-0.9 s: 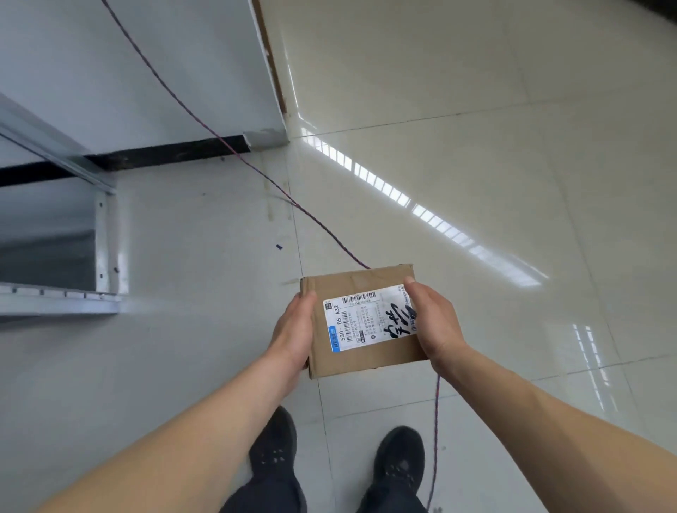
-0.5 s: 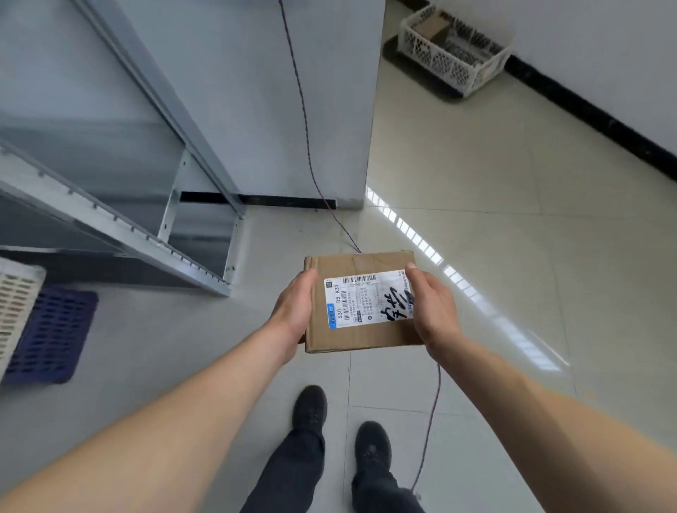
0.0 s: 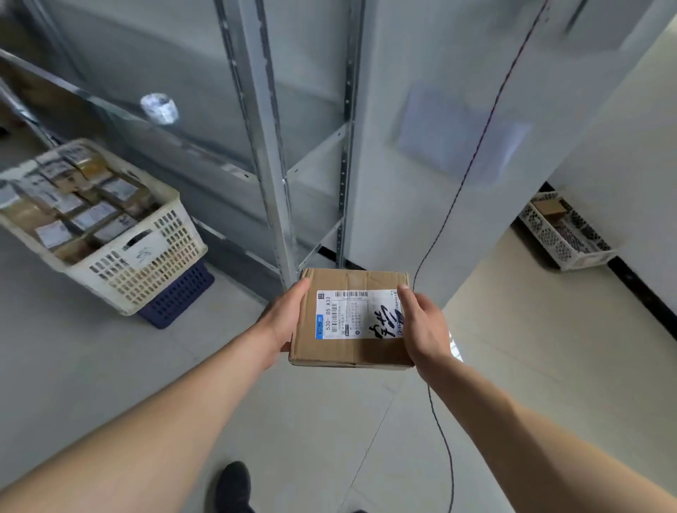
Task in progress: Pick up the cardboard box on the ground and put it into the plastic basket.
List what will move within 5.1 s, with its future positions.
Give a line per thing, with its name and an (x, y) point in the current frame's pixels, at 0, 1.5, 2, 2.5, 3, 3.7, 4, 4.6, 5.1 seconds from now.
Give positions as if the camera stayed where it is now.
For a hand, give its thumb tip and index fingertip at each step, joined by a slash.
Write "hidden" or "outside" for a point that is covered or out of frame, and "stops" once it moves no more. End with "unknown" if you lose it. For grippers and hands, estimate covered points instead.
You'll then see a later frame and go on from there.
cardboard box with blue-marked white label and black handwriting: (352, 318) outside outside outside (18, 159) (69, 192) (71, 196) (81, 202) (84, 201)
left hand: (307, 278)/(330, 299) outside outside outside (4, 127)/(30, 151) (54, 173)/(73, 189) (56, 175)/(77, 185) (64, 180)/(87, 187) (63, 191)/(85, 189)
right hand: (402, 285)/(393, 303) outside/(34, 150) outside/(14, 147) (4, 130)/(16, 149) (26, 136)/(40, 159) (75, 176)/(91, 195) (90, 190)/(89, 194) (90, 190)/(111, 207) (86, 192)/(106, 203)

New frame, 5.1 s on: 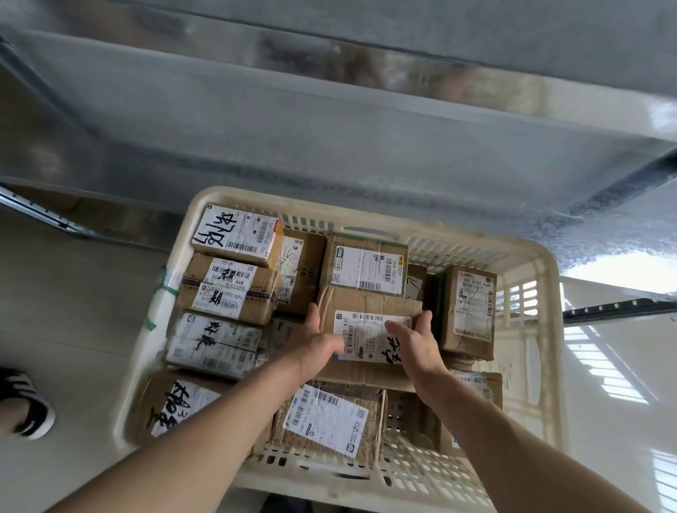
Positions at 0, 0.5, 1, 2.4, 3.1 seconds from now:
left hand: (344, 348)/(318, 304) (330, 329)/(309, 285) (269, 312)/(260, 238) (284, 409)/(273, 327) (331, 434)/(346, 354)
right hand: (384, 324)/(401, 320) (373, 336)/(402, 317) (344, 343)/(394, 289) (340, 380)/(361, 328) (366, 400)/(385, 344)

